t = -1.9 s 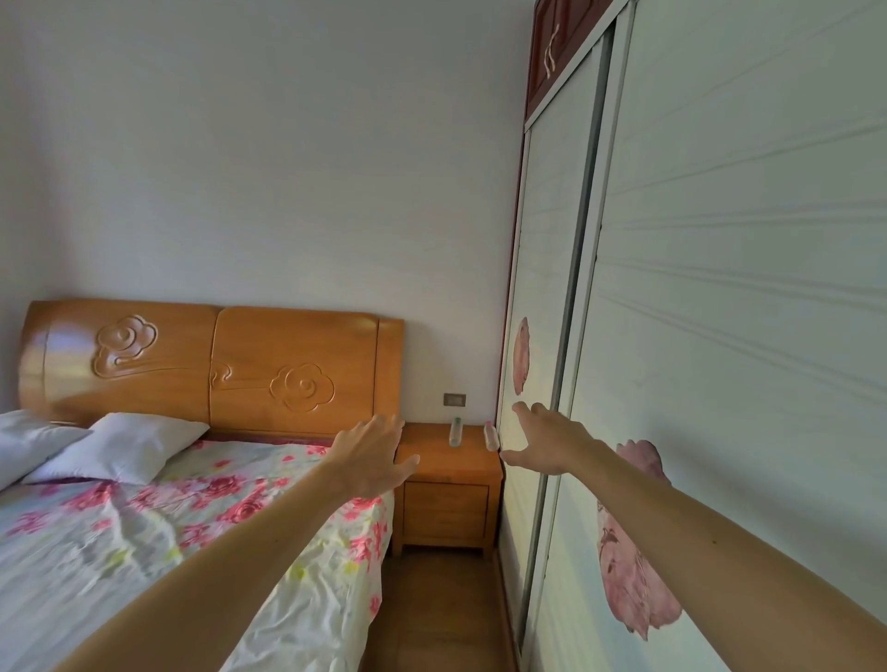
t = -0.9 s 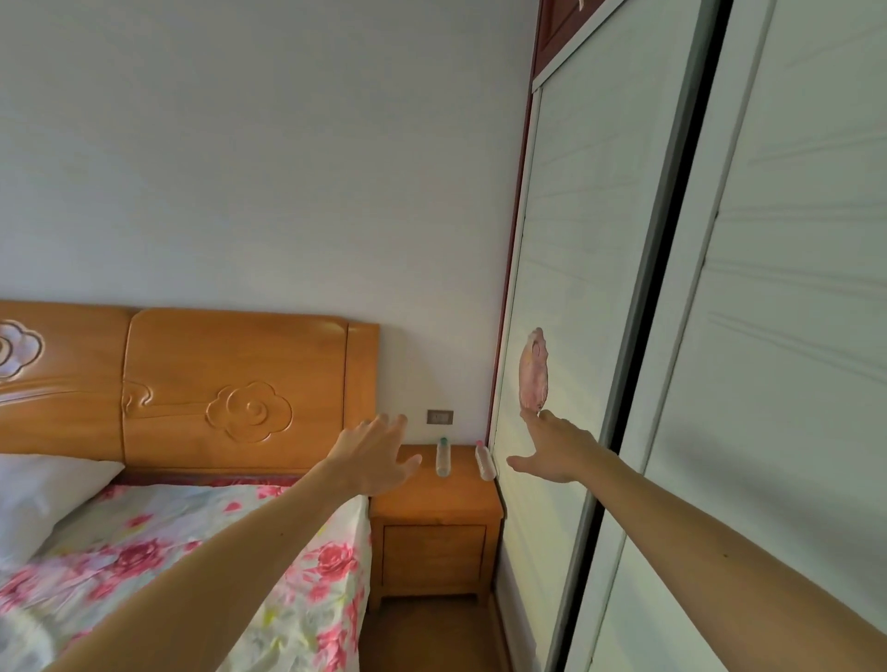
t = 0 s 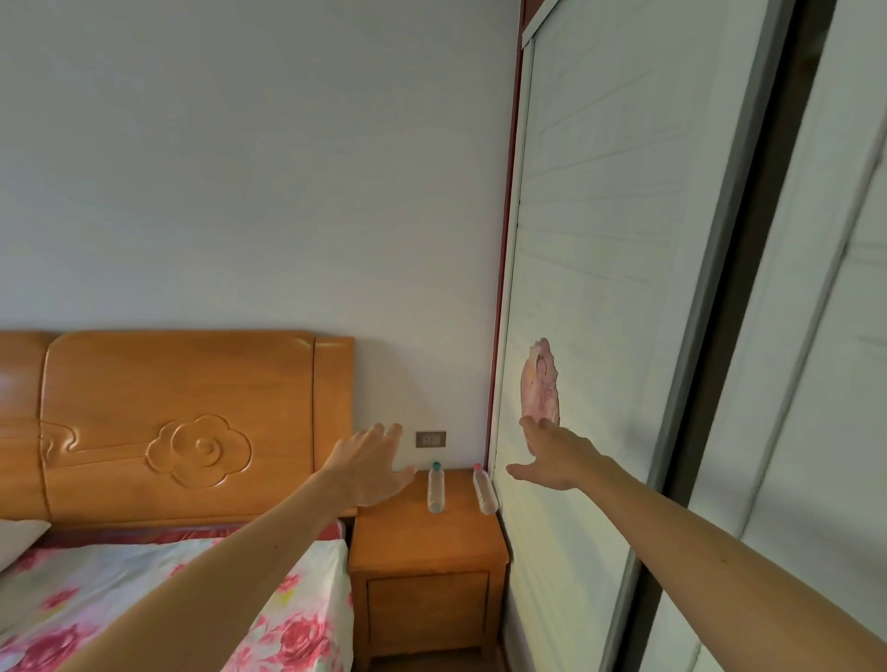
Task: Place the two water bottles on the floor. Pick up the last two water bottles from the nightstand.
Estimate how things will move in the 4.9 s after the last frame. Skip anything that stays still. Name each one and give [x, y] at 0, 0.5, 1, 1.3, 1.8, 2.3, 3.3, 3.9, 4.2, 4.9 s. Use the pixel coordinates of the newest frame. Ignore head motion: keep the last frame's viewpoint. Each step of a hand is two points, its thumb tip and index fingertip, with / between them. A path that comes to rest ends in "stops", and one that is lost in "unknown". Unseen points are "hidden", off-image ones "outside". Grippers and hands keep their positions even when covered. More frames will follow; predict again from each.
clear bottle with teal cap: [435, 488] [435, 488] [435, 488] [435, 488] [435, 488] [435, 488] [435, 488] [437, 491] [436, 492] [406, 480]
clear bottle with red cap: [484, 490] [484, 490] [484, 490] [484, 490] [484, 490] [484, 490] [484, 490] [485, 490] [484, 493] [446, 481]
left hand: [420, 457]/[405, 421] [443, 407]/[427, 384] [440, 402]/[427, 384] [437, 400]/[425, 386] [426, 406]/[418, 396] [431, 433]/[423, 427] [443, 478]/[431, 477] [447, 492]/[428, 480] [445, 491]/[428, 482] [414, 481]/[395, 468]
right hand: [502, 467]/[519, 420] [493, 414]/[504, 384] [481, 411]/[490, 383] [474, 410]/[484, 386] [463, 416]/[474, 403] [467, 440]/[476, 429] [472, 482]/[483, 465] [474, 490]/[490, 471] [472, 492]/[490, 475] [435, 484]/[446, 467]

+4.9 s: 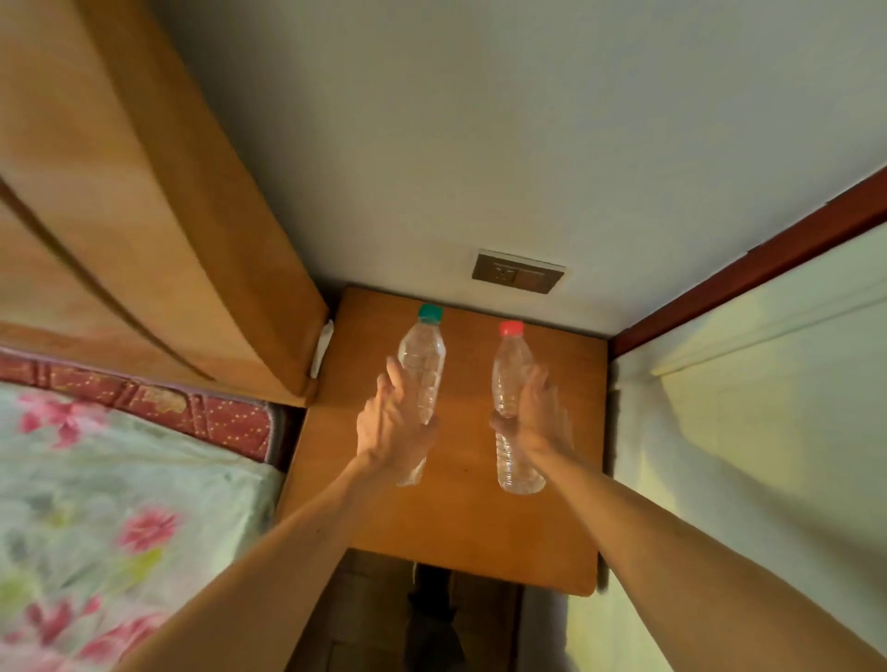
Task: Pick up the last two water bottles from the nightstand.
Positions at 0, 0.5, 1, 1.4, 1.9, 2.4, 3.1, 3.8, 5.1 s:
clear bottle with teal cap: [417, 392] [268, 444] outside hidden hidden hidden hidden hidden hidden
clear bottle with red cap: [517, 407] [415, 422] outside hidden hidden hidden hidden hidden hidden
left hand: [432, 410]/[393, 357] [297, 457]/[224, 397] outside unknown
right hand: [485, 418]/[530, 369] [381, 437]/[428, 364] outside unknown

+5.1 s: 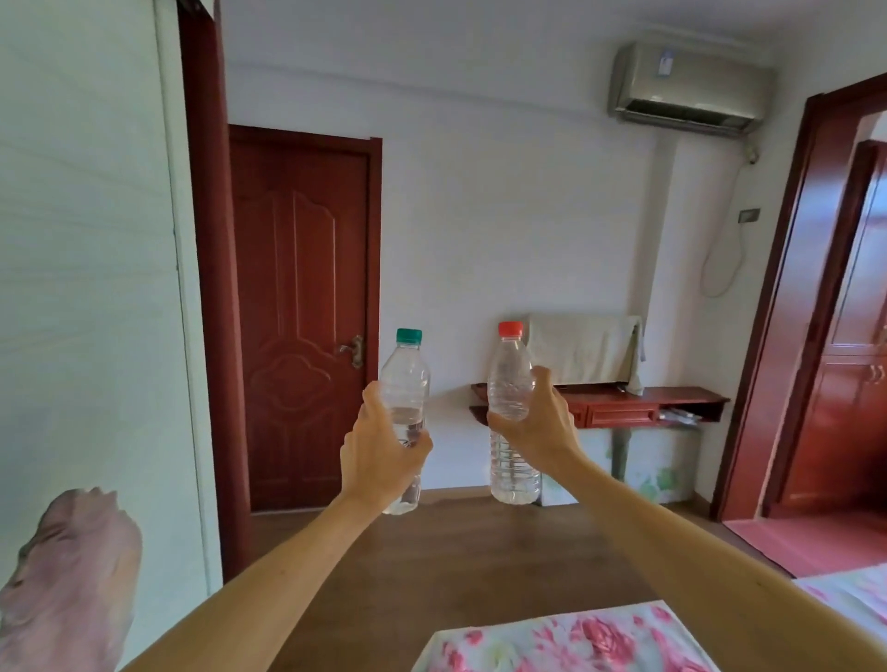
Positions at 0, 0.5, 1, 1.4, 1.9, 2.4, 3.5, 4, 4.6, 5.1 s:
clear bottle with teal cap: [405, 420] [404, 385] [391, 380] [377, 365] [354, 347] [340, 345] [334, 324] [336, 325] [331, 320] [321, 313]
clear bottle with red cap: [513, 414] [484, 379] [458, 373] [441, 363] [410, 347] [394, 342] [374, 325] [373, 323] [362, 318] [353, 313]
left hand: [423, 432]/[388, 392] [422, 391]/[391, 360] [407, 384]/[377, 357] [393, 369]/[367, 345] [367, 351]/[346, 330] [352, 349]/[332, 330] [342, 326]/[326, 312] [343, 326]/[328, 314] [337, 321]/[324, 310] [328, 315]/[314, 304]
right hand: [486, 417]/[525, 377] [466, 382]/[492, 350] [443, 376]/[468, 344] [426, 363]/[449, 336] [398, 349]/[419, 326] [382, 344]/[403, 323] [365, 326]/[378, 311] [364, 325]/[377, 309] [355, 319]/[365, 307] [347, 315]/[355, 304]

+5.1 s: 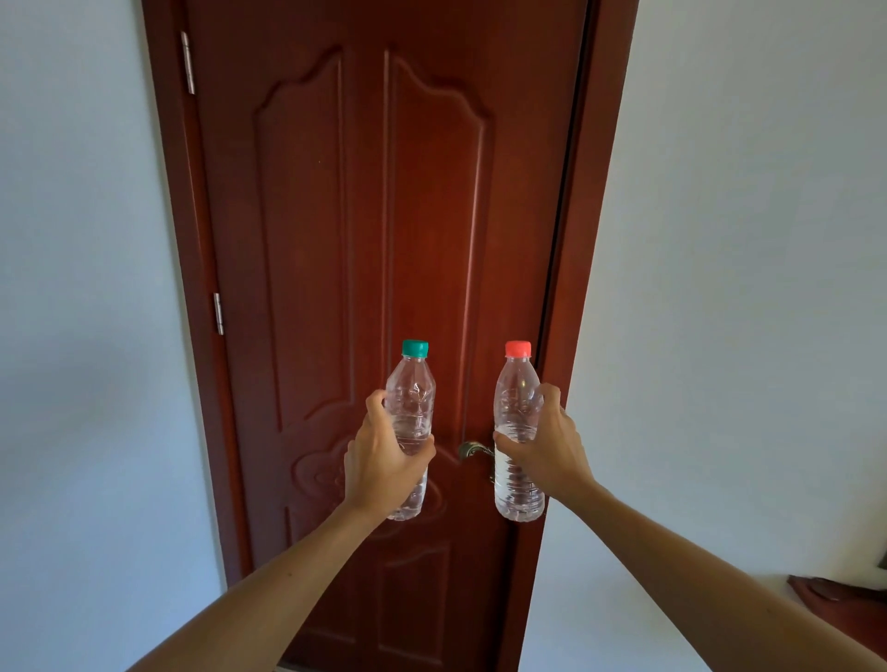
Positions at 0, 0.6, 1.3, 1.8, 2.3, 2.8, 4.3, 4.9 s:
clear bottle with teal cap: [409, 430] [392, 378] [310, 374] [187, 400] [35, 410] outside hidden outside
clear bottle with red cap: [518, 432] [471, 375] [386, 355] [276, 377] [162, 394] outside outside outside
left hand: [431, 435]/[388, 395] [407, 381]/[376, 353] [329, 375]/[285, 352] [214, 395]/[150, 382] [74, 403]/outside outside unknown
right hand: [495, 436]/[529, 401] [455, 380]/[478, 351] [373, 361]/[387, 331] [262, 386]/[272, 349] [138, 407]/[153, 361] outside outside outside

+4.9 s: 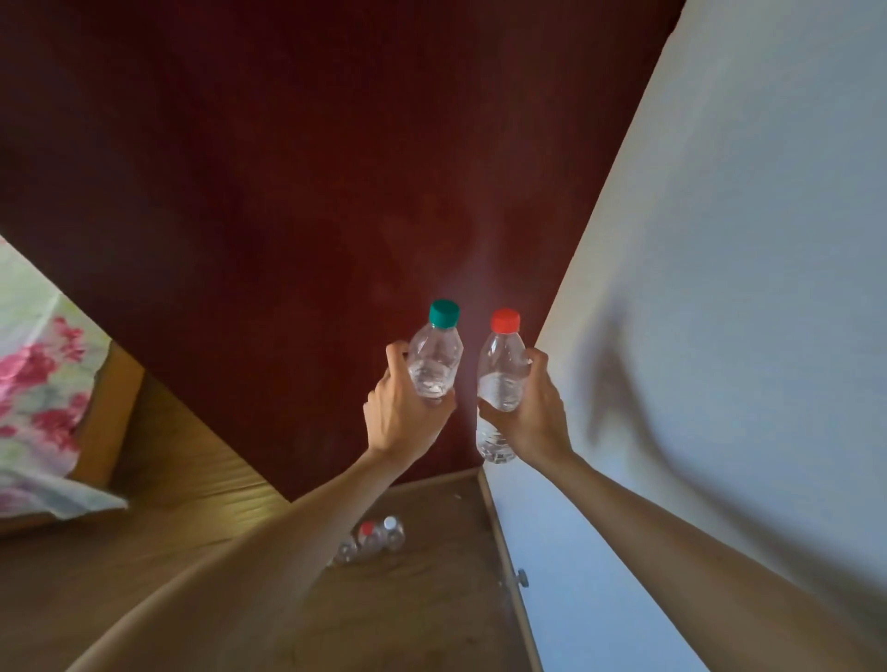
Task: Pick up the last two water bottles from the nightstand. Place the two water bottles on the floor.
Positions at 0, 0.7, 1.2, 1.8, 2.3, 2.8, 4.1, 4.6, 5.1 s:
clear bottle with teal cap: [434, 367] [413, 469] [412, 511] [423, 540] [425, 535] [427, 535] [421, 524] stops
clear bottle with red cap: [502, 387] [466, 470] [449, 519] [454, 539] [456, 542] [453, 531] [444, 519] stops
left hand: [448, 386]/[407, 352] [429, 482]/[393, 463] [428, 523]/[396, 508] [437, 552]/[410, 535] [437, 543]/[412, 532] [439, 536]/[420, 528] [431, 527]/[410, 519] [428, 540]/[409, 528] [414, 543]/[391, 535]
right hand: [468, 395]/[515, 353] [446, 486]/[479, 448] [426, 527]/[462, 499] [438, 551]/[462, 525] [444, 553]/[460, 529] [441, 543]/[457, 521] [431, 527]/[446, 511] [433, 531]/[447, 508] [437, 534]/[450, 504]

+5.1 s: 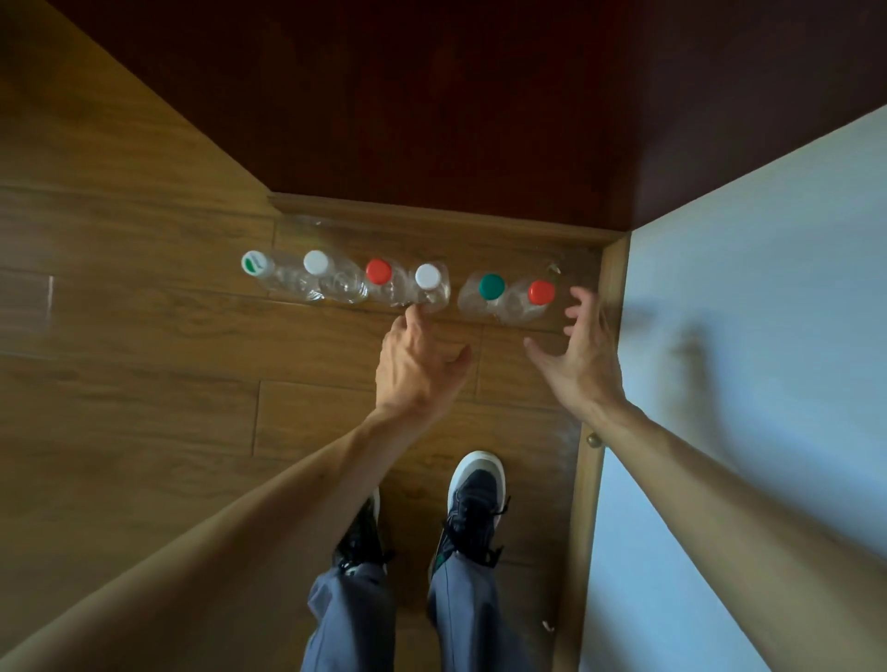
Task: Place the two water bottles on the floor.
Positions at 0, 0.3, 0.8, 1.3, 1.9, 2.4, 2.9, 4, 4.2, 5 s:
clear bottle with teal cap: [482, 295] [482, 295] [482, 295] [482, 295] [482, 295] [482, 295] [485, 295] [468, 252] [444, 240] [351, 221]
clear bottle with white and green cap: [279, 274] [279, 274] [279, 274] [279, 274] [279, 274] [279, 274] [276, 270] [271, 242] [270, 233] [276, 216]
left hand: [470, 340]/[425, 304] [380, 360]/[325, 319] [246, 385]/[202, 326] [219, 355]/[201, 295] [259, 312]/[248, 255] [263, 302]/[255, 254] [265, 293]/[262, 249] [254, 250]/[257, 225] [255, 239]/[257, 215] [257, 220]/[262, 199]
right hand: [522, 337]/[572, 287] [523, 356]/[571, 286] [510, 384]/[555, 301] [467, 371]/[489, 305] [488, 311]/[498, 263] [483, 308]/[487, 268] [480, 312]/[484, 276] [467, 257]/[469, 230] [437, 240]/[440, 216] [332, 218]/[337, 196]

